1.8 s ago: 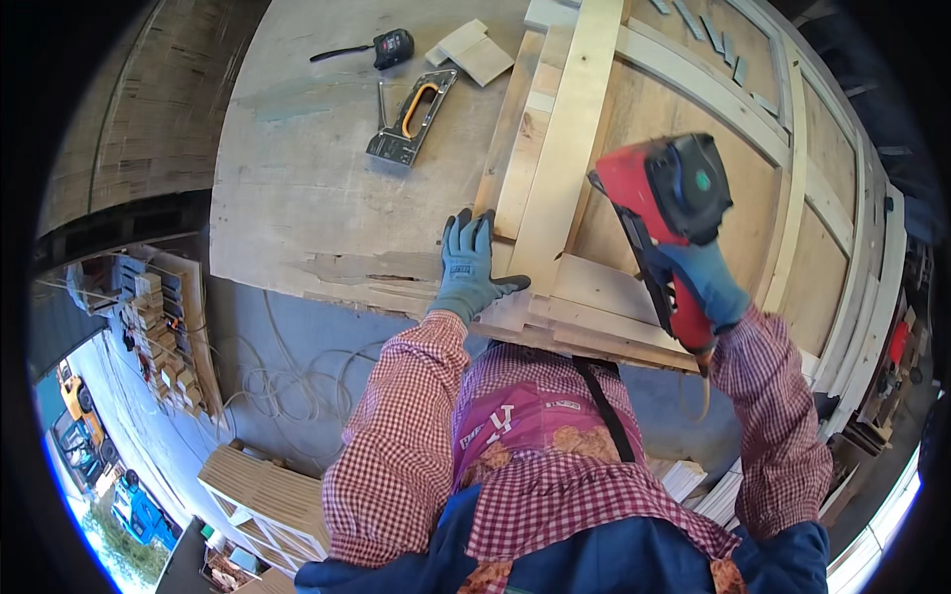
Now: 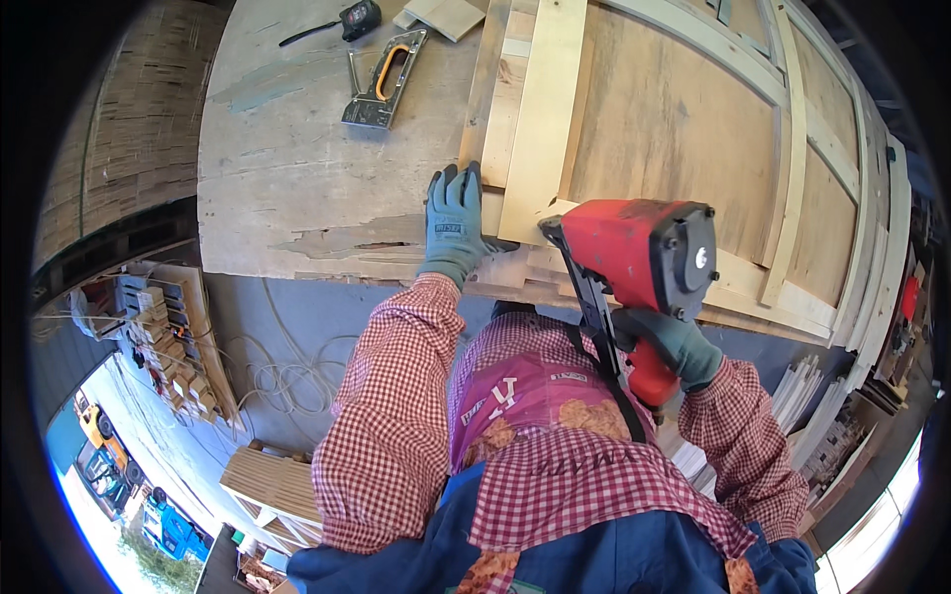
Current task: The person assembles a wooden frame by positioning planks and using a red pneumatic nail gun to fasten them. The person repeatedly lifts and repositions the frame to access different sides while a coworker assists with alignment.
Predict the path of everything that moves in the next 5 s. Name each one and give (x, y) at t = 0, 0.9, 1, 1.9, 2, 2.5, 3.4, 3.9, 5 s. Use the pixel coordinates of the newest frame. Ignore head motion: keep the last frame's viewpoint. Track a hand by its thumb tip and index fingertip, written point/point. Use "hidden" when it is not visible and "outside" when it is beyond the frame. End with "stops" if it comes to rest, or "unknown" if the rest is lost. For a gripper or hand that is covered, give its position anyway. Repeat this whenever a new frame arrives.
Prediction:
red pneumatic nail gun: (632, 282) (637, 303) (665, 324) (679, 446) (691, 451) (807, 386) (864, 260) (857, 241) (845, 299)
left hand: (512, 239)/(470, 164) (469, 288)/(443, 257) (447, 344)/(445, 331) (732, 408)/(743, 385) (761, 387)/(772, 364) (827, 201)/(837, 175) (835, 189)/(841, 160) stops
right hand: (619, 315)/(618, 318) (644, 349)/(639, 321) (673, 359)/(670, 333) (716, 485)/(719, 468) (718, 486)/(726, 469) (837, 384)/(842, 369) (884, 258)/(883, 255) (881, 240)/(880, 244) (873, 286)/(873, 274)

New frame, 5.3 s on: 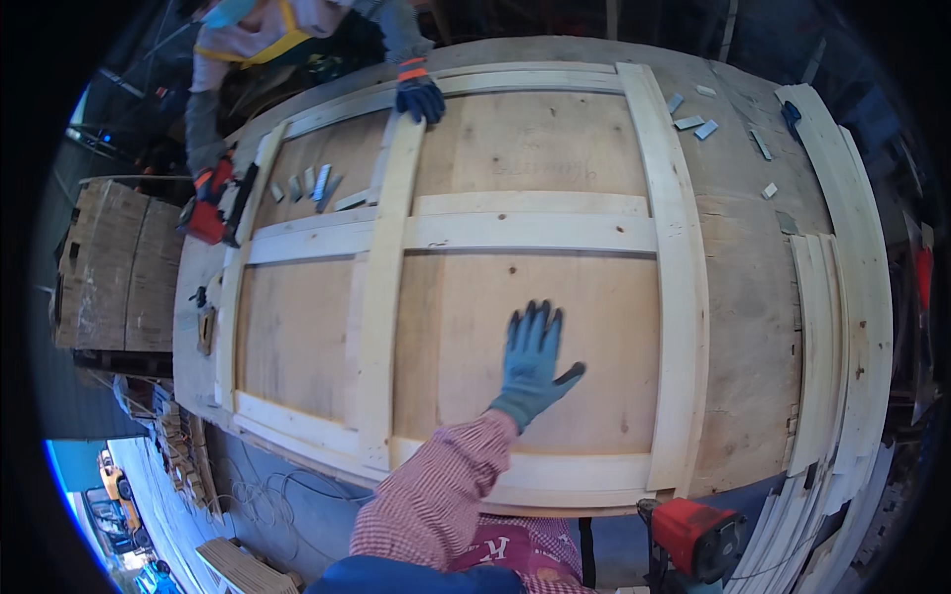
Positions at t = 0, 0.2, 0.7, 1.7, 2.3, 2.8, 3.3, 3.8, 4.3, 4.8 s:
red pneumatic nail gun: (691, 542) (641, 569) (381, 319) (381, 272) (773, 471) (784, 391) (781, 373) stops
short pale plank: hidden hidden hidden hidden hidden (807, 347) (807, 347) (807, 347) (817, 351) (817, 364)
left hand: (579, 365)/(557, 309) (421, 379)/(378, 348) (402, 384)/(360, 362) (397, 387)/(358, 364) (367, 397)/(342, 372) (515, 512)/(495, 480) (509, 528)/(474, 505) (533, 514)/(508, 488) (530, 494)/(513, 474) (795, 419)/(774, 418)
right hand: (679, 511)/(676, 494) (643, 547)/(641, 532) (460, 364)/(469, 374) (431, 304)/(442, 287) (746, 475)/(750, 468) (770, 398)/(773, 385) (792, 429)/(800, 446) (785, 442)/(792, 456) (818, 450)/(808, 447) (781, 470)/(770, 454)

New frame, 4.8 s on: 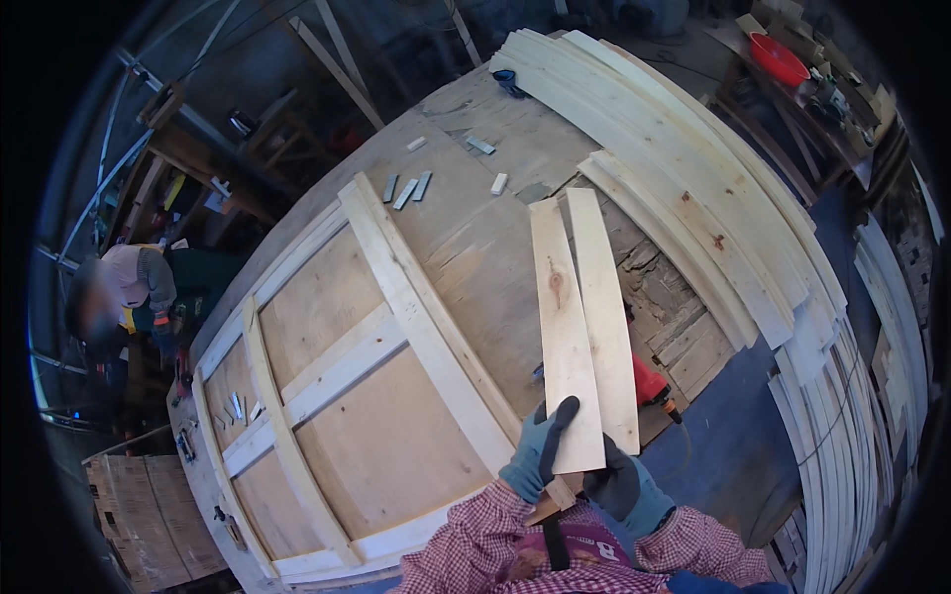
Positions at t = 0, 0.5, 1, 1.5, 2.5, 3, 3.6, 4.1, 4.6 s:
short plank with a dark knot: (565, 330) (426, 443) (412, 457) (423, 470) (408, 451) (409, 447) (411, 442) (411, 452) (405, 452)
short pale plank: (603, 315) (614, 316) (419, 293) (306, 304) (322, 319) stops
left hand: (572, 401)/(576, 401) (403, 542)/(393, 535) (385, 544)/(383, 537) (394, 545)/(392, 541) (375, 535)/(378, 540) (373, 527)/(378, 533) (376, 530)/(376, 532) (389, 569)/(367, 568) (401, 551)/(380, 551)
right hand: (608, 444)/(590, 435) (668, 421)/(666, 406) (547, 424)/(535, 407) (366, 340)/(373, 334) (441, 365)/(443, 347) (433, 387)/(430, 350) (433, 393)/(427, 358) (444, 397)/(436, 375) (436, 479)/(403, 461)

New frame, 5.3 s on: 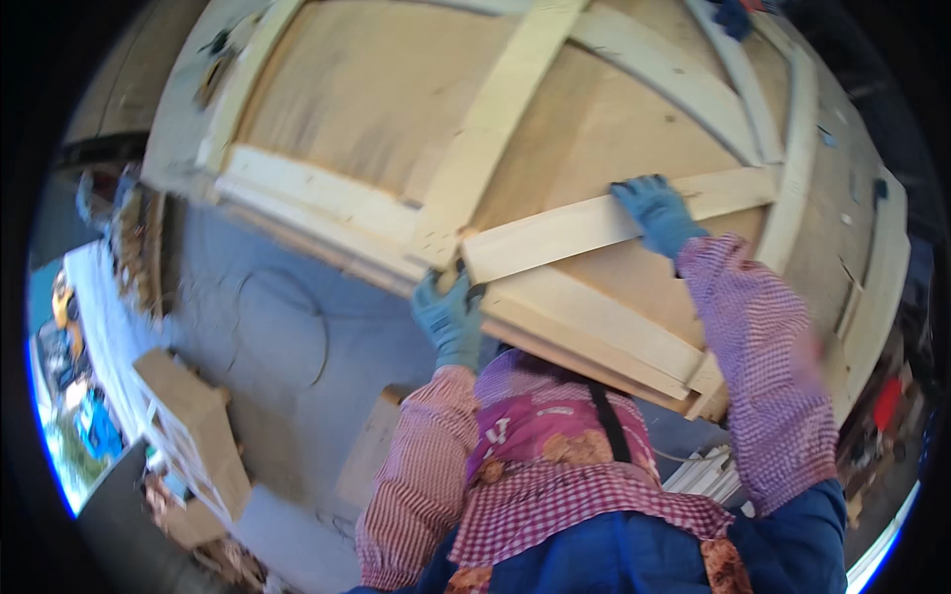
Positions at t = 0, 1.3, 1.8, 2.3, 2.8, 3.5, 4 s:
red pneumatic nail gun: (797, 351) (797, 351) (797, 351) (797, 351) (761, 364) (764, 377) (845, 277)
short plank with a dark knot: (617, 218) (623, 206) (616, 203) (673, 199) (657, 184) (655, 194) (648, 207)
left hand: (475, 294)/(463, 273) (454, 285)/(446, 262) (440, 328)/(432, 297) (626, 239)/(633, 194) (711, 206)/(701, 153) (719, 205)/(713, 157) (722, 209)/(717, 163)
right hand: (637, 214)/(614, 190) (613, 197)/(599, 178) (636, 215)/(608, 172) (769, 329)/(797, 312) (758, 390)/(773, 380) (741, 395)/(753, 380) (836, 304)/(829, 308)

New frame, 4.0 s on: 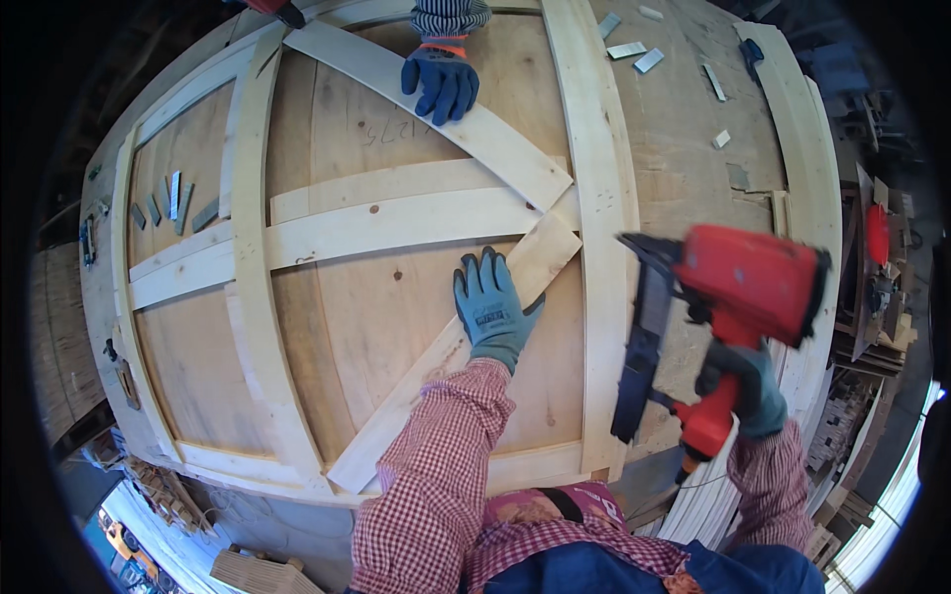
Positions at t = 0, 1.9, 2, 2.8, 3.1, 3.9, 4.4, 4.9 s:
red pneumatic nail gun: (721, 312) (616, 521) (600, 533) (333, 579) (319, 590) outside (667, 534) (717, 361)
left hand: (534, 293)/(497, 253) (408, 448)/(355, 428) (393, 463)/(337, 447) (385, 477)/(322, 445) (377, 489)/(323, 452) (327, 493)/(283, 463) (393, 485)/(356, 448) (385, 474)/(350, 447)
right hand: (716, 353)/(708, 359) (625, 499)/(621, 494) (614, 509)/(610, 503) (408, 561)/(408, 556) (398, 567)/(400, 550) (454, 573)/(461, 545) (658, 480)/(661, 474) (707, 356)/(706, 352)

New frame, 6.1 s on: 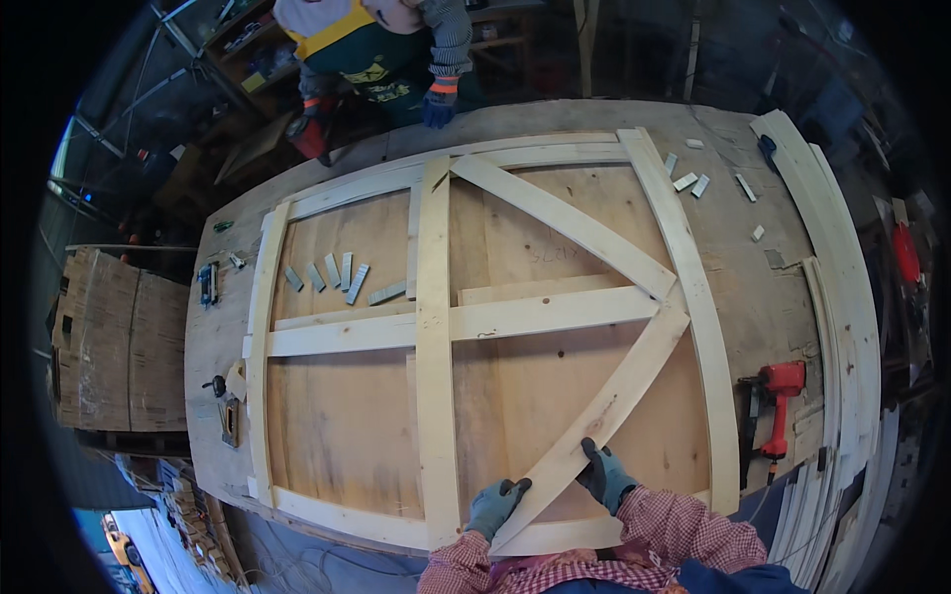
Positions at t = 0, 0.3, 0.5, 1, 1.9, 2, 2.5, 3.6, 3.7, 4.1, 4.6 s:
wooden plank frame: (432, 325) (430, 317) (426, 323) (440, 327) (395, 308) (387, 313) (297, 527) hidden hidden hidden hidden
short plank with a dark knot: (602, 419) (607, 422) (602, 428) (613, 431) (621, 430) (627, 430) (588, 592) outside outside outside outside
short pale plank: (569, 218) (577, 215) (567, 217) (586, 222) (582, 133) (574, 113) (207, 538) hidden hidden hidden hidden
left hand: (526, 480)/(513, 492) (528, 489)/(513, 502) (529, 491)/(513, 504) (438, 443)/(423, 442) (394, 447)/(411, 455) (396, 467)/(409, 468) outside outside stops
right hand: (585, 440)/(583, 441) (592, 443)/(584, 445) (633, 445)/(629, 439) (729, 335)/(719, 346) (768, 321)/(752, 317) (779, 319)/(767, 308) unknown

